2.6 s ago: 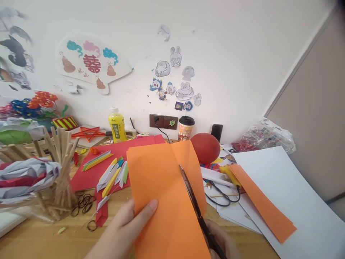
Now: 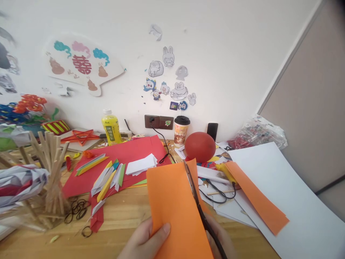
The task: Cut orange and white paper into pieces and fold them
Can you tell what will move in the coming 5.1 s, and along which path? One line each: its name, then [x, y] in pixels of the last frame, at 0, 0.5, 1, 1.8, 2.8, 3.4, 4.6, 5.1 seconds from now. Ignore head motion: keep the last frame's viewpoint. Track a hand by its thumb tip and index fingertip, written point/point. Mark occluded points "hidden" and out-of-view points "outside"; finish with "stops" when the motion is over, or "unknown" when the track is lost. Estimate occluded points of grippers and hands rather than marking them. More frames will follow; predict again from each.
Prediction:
black scissors: hidden hidden [215, 199] outside stops
orange paper sheet: hidden hidden [165, 209] [152, 205] [166, 211] [165, 212] [155, 223] [160, 220]

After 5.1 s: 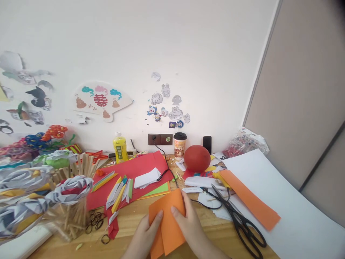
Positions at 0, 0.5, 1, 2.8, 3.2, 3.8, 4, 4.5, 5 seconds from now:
orange paper sheet: [168, 222] [167, 222] [167, 225] [166, 222] [161, 215] [156, 210] [158, 206] [163, 210] [160, 213]
left hand: [165, 209]/[169, 211] [167, 214]/[171, 206] [168, 217]/[173, 219] [163, 208]/[164, 225] [159, 202]/[158, 226] [155, 199]/[155, 222] [162, 208]/[162, 211] [160, 215]/[160, 199] [159, 215]/[162, 195]
right hand: [175, 207]/[178, 189] [172, 215]/[175, 189] [173, 213]/[179, 189] unknown

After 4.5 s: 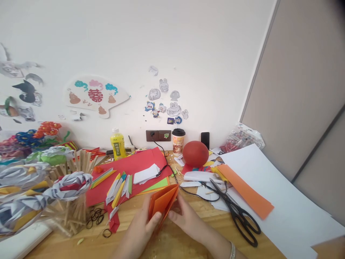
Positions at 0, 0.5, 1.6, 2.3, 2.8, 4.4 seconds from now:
black scissors: [234, 209] [234, 209] [234, 209] [234, 209] [234, 209] [172, 201]
orange paper sheet: [163, 204] [161, 206] [168, 196] [168, 194] [170, 201] [158, 188]
left hand: [161, 209]/[160, 193] [159, 208]/[162, 189] [158, 207]/[164, 200] [154, 210]/[164, 201] [159, 204]/[159, 208] [150, 193]/[147, 199]
right hand: [170, 211]/[166, 190] [156, 243]/[172, 188] [180, 207]/[173, 184] [184, 200]/[175, 185] [196, 186]/[192, 179] [189, 220]/[177, 226]

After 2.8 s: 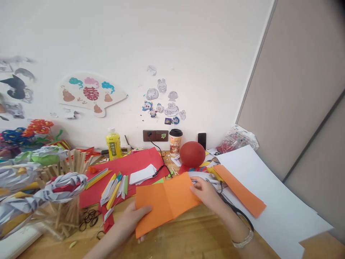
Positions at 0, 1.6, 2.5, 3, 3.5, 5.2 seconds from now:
black scissors: [233, 208] [172, 205] [174, 206] [175, 208] stops
orange paper sheet: [167, 201] [155, 188] hidden hidden [154, 189] hidden
left hand: [156, 204]/[156, 209] [147, 194]/[144, 199] unknown
right hand: [192, 186]/[189, 179] [185, 220]/[174, 226] [186, 226]/[173, 224] [184, 229]/[173, 224] [182, 229]/[174, 227] [183, 218]/[177, 225]

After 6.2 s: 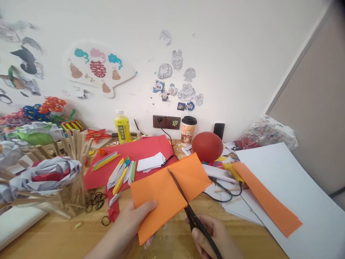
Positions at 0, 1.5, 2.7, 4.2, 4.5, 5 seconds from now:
black scissors: [191, 212] [196, 214] [247, 209] stops
orange paper sheet: [166, 196] [166, 208] [147, 187] [148, 186] [167, 205] [172, 212]
orange paper square: hidden hidden [197, 196] [181, 210] [174, 235] hidden
orange paper square: hidden hidden [172, 197] [171, 217] hidden hidden
left hand: [161, 198]/[159, 204] [168, 204]/[166, 213] [151, 183]/[151, 183] [151, 181]/[155, 183] [171, 210]/[175, 201] [174, 217]/[177, 215]
right hand: [192, 226]/[184, 225] [194, 220]/[190, 231] [210, 190]/[208, 190] [178, 203]/[176, 191] [174, 201]/[177, 179] [178, 211]/[173, 207]

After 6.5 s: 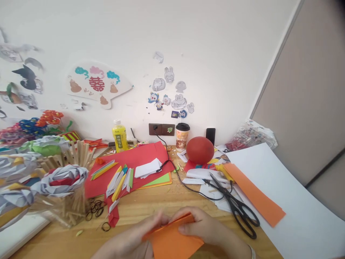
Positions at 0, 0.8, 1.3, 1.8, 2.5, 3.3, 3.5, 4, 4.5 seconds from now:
orange paper sheet: [174, 238] [172, 227] [176, 214] [172, 214] [166, 227] [171, 213] [171, 211] [170, 211] [171, 221]
left hand: [164, 208]/[178, 230] [180, 226]/[181, 226] [176, 239]/[181, 207] [170, 212]/[174, 206] [171, 223]/[174, 225] [168, 216]/[172, 215] [168, 216]/[166, 220] [169, 215]/[169, 221] unknown
right hand: [178, 233]/[171, 225] [180, 204]/[173, 198] [183, 197]/[178, 188] [178, 213]/[172, 207] [177, 216]/[169, 216] [183, 211]/[183, 221] [181, 213]/[182, 220] [182, 210]/[181, 224] [186, 201]/[176, 214]

